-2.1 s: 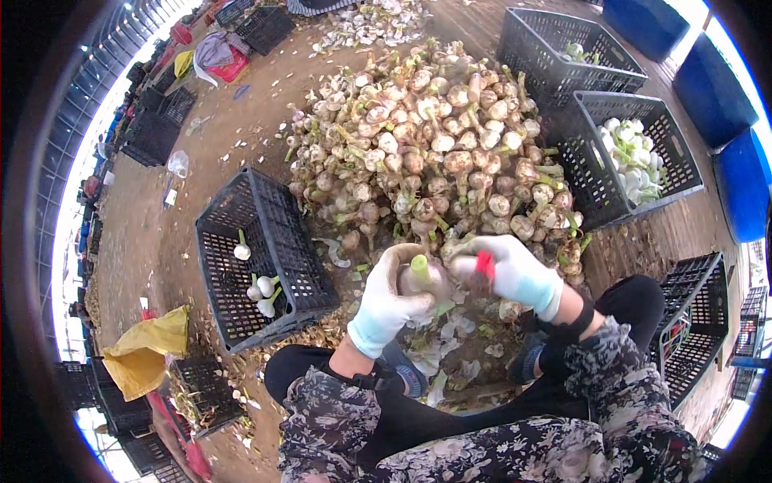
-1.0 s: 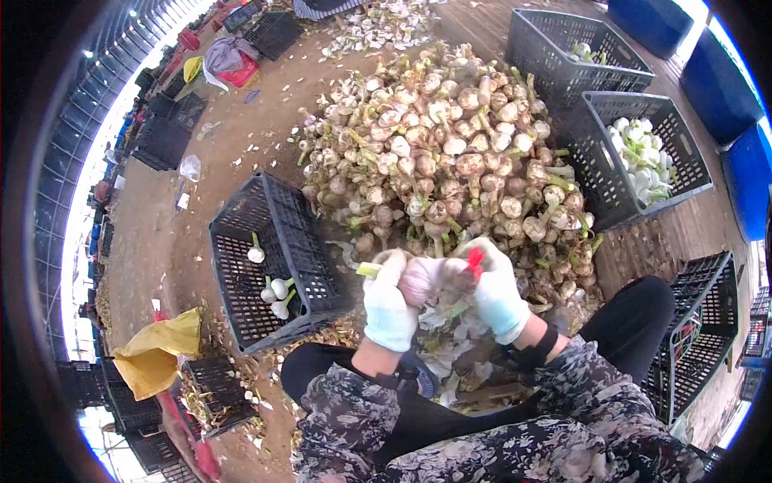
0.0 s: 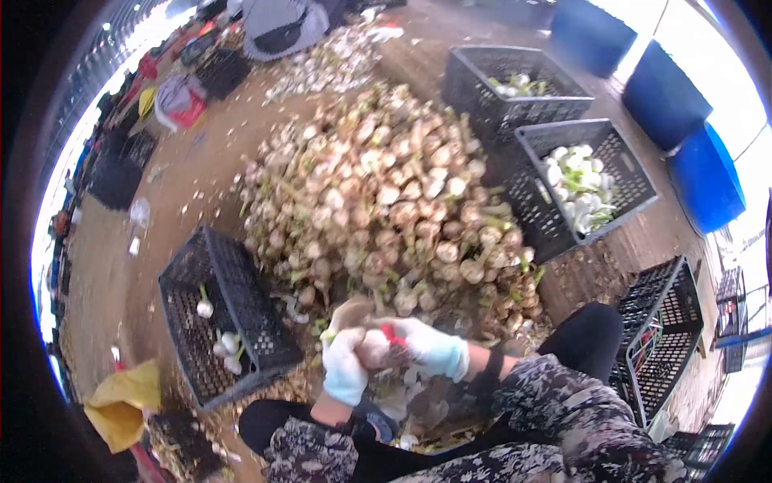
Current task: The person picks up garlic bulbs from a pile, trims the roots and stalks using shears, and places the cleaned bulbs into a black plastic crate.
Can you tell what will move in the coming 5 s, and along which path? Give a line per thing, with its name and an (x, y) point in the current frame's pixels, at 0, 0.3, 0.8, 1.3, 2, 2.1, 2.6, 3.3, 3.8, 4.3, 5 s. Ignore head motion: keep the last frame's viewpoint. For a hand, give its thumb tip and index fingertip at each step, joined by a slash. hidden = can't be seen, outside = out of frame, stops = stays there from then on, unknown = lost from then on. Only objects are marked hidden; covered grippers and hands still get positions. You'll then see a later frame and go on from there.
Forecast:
red-handled trimming knife: (392, 334) (390, 322) (600, 178) (315, 277) (341, 299) (364, 319) (430, 300) (277, 281) (220, 332) (201, 342) (259, 392)
large pinkish garlic bulb: (373, 349) (373, 339) (537, 205) (252, 336) hidden hidden hidden (179, 346) (188, 348) (195, 350) hidden
round garlic bulb with short stalk: hidden hidden hidden hidden (325, 318) (342, 339) (384, 321) (250, 335) (159, 359) (155, 371) (215, 370)
left hand: (355, 331)/(361, 304) (353, 318)/(357, 307) (357, 328)/(361, 315) (381, 347)/(370, 340) (299, 331)/(310, 319) (314, 326)/(338, 314) (398, 339)/(373, 298) (260, 337)/(230, 313) (164, 359)/(150, 346) (157, 371)/(147, 358) (228, 383)/(195, 342)
right hand: (374, 343)/(362, 332) (382, 322)/(372, 322) (570, 177)/(552, 176) (301, 308)/(295, 294) (345, 302)/(328, 281) (366, 313)/(338, 285) (401, 304)/(393, 300) (267, 283)/(265, 287) (222, 327)/(221, 315) (210, 342)/(214, 337) (261, 379)/(255, 373)

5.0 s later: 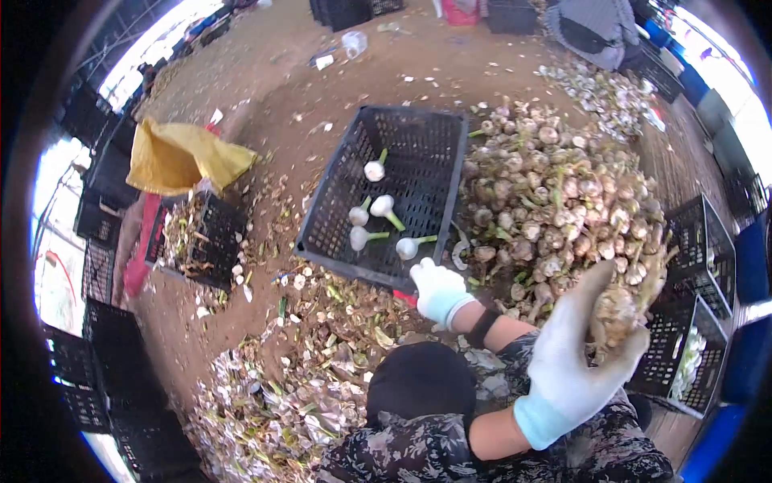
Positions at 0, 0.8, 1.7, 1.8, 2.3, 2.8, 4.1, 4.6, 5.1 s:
red-handled trimming knife: (405, 298) (668, 337) (683, 440) (682, 440) (680, 388) (655, 401) (566, 417) (652, 390) (603, 406)
round garlic bulb with short stalk: (615, 314) (663, 361) (660, 440) (660, 436) (642, 373) (635, 383) (612, 386) (608, 382) (604, 382)
left hand: (635, 340)/(596, 265) (663, 364)/(665, 342) (650, 449)/(679, 422) (650, 447)/(680, 421) (643, 395)/(666, 358) (624, 400)/(650, 369) (612, 414)/(620, 364) (608, 408)/(614, 363) (599, 406)/(611, 354)
right hand: (423, 291)/(419, 279) (663, 336)/(668, 326) (679, 435)/(678, 423) (678, 433)/(678, 420) (653, 390)/(658, 363) (655, 390)/(651, 363) (585, 401)/(583, 385) (636, 384)/(626, 380) (611, 403)/(616, 392)

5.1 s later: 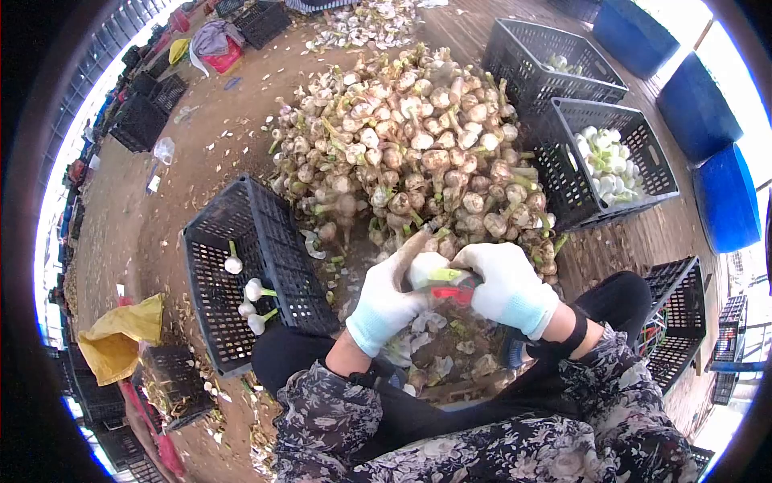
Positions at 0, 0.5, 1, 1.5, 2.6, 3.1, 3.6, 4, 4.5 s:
red-handled trimming knife: (450, 293) (463, 273) (450, 292) (489, 248) (491, 243) (487, 238) (475, 250) (482, 264) (480, 268)
round garlic bulb with short stalk: (428, 270) (425, 259) (382, 277) (391, 283) hidden hidden hidden hidden hidden
garlic bulb with long green stalk: hidden hidden hidden hidden (470, 236) (437, 242) (427, 246) (432, 258) (431, 261)
left hand: (445, 297)/(423, 237) (439, 282)/(415, 226) (364, 247)/(384, 228) (385, 255)/(398, 219) (424, 248)/(428, 246) (454, 261)/(421, 221) (448, 266)/(411, 222) (417, 242)/(439, 239) (456, 278)/(434, 234)
right hand: (454, 286)/(459, 269) (439, 270)/(443, 246) (444, 288)/(440, 268) (441, 262)/(434, 256) (496, 235)/(483, 226) (460, 230)/(457, 222) (451, 240)/(450, 227) (456, 257)/(453, 243) (465, 259)/(463, 247)

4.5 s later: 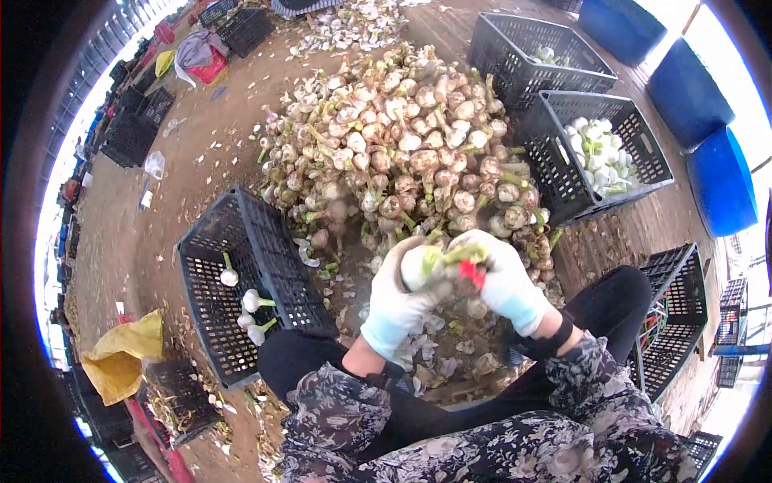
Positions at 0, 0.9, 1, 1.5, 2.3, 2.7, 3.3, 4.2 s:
red-handled trimming knife: (472, 273) (465, 239) (472, 226) (493, 234) (491, 244) (484, 249) (462, 262) (459, 270)
left hand: (447, 285)/(423, 240) (438, 299)/(423, 238) (433, 298)/(421, 238) (434, 300)/(422, 237) (433, 301)/(423, 239) (423, 292)/(425, 240) (429, 289)/(421, 236) (428, 287)/(422, 239)
right hand: (456, 265)/(453, 252) (435, 262)/(437, 265) (444, 246)/(443, 252) (455, 248)/(453, 246) (462, 251)/(458, 254) (446, 253)/(439, 253) (450, 261)/(449, 254) (450, 265)/(454, 259)

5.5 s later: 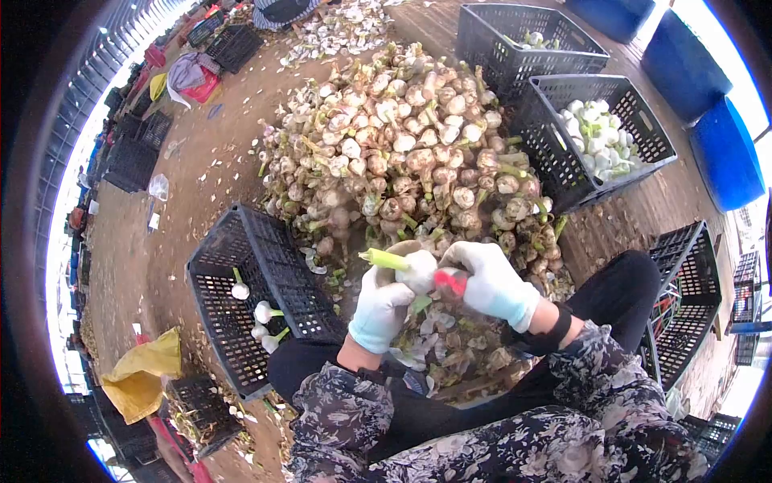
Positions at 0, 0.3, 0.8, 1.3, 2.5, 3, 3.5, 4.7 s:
red-handled trimming knife: (449, 281) (462, 284) (470, 269) (450, 325) (419, 326) (441, 282) (453, 224) (430, 240)
garlic bulb with long green stalk: (417, 270) (421, 266) (388, 291) (385, 285) (394, 283) (400, 266) (249, 282) (241, 296)
garlic bulb with thick green stalk: hidden hidden hidden hidden hidden hidden (462, 216) (378, 254)
left hand: (410, 297)/(416, 246) (414, 290)/(420, 240) (360, 276)/(383, 221) (364, 269)/(379, 223) (370, 259)/(389, 235) (363, 243)/(390, 237) (278, 260)/(246, 252) (397, 272)/(365, 238)
right hand: (439, 275)/(446, 268) (436, 276)/(442, 257) (435, 280)/(419, 247) (428, 326)/(427, 316) (410, 307)/(405, 292) (427, 285)/(425, 258) (454, 224)/(459, 203) (391, 239)/(396, 235)

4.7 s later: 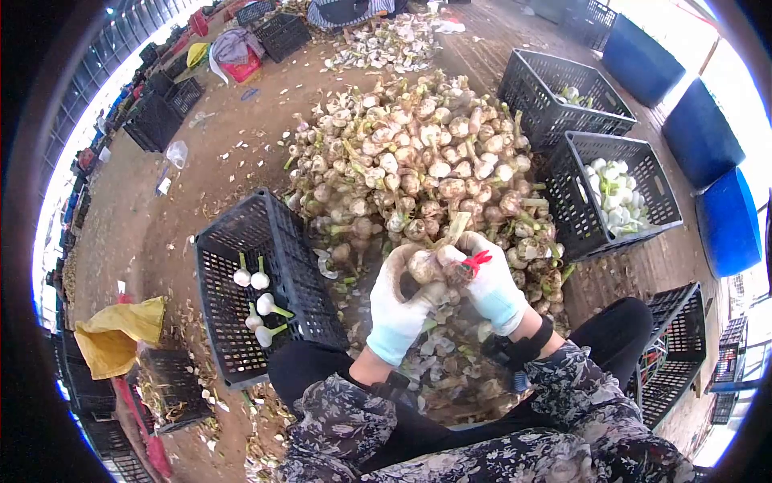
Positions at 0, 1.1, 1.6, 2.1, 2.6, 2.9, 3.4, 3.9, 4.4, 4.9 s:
red-handled trimming knife: (476, 261) (488, 250) (485, 257) (470, 269) (490, 273) (518, 255) (499, 284) (501, 262) (489, 266) (497, 258)
garlic bulb with thick green stalk: (425, 266) (430, 263) (429, 267) (429, 273) (436, 279) (435, 275) (442, 288) (451, 292) (449, 282) (446, 279)
left hand: (440, 285)/(414, 248) (442, 279)/(419, 244) (428, 275)/(422, 249) (414, 263)/(435, 255) (451, 292)/(441, 262) (440, 288)/(440, 258) (455, 308)/(443, 263) (456, 310)/(457, 278) (461, 298)/(445, 258) (443, 286)/(441, 253)
right hand: (443, 254)/(445, 251) (457, 254)/(446, 250) (449, 253)/(445, 256) (450, 263)/(448, 257) (467, 280)/(467, 265) (495, 279)/(473, 270) (472, 293)/(465, 265) (475, 261)/(462, 259) (469, 272)/(466, 261) (473, 257)/(464, 252)

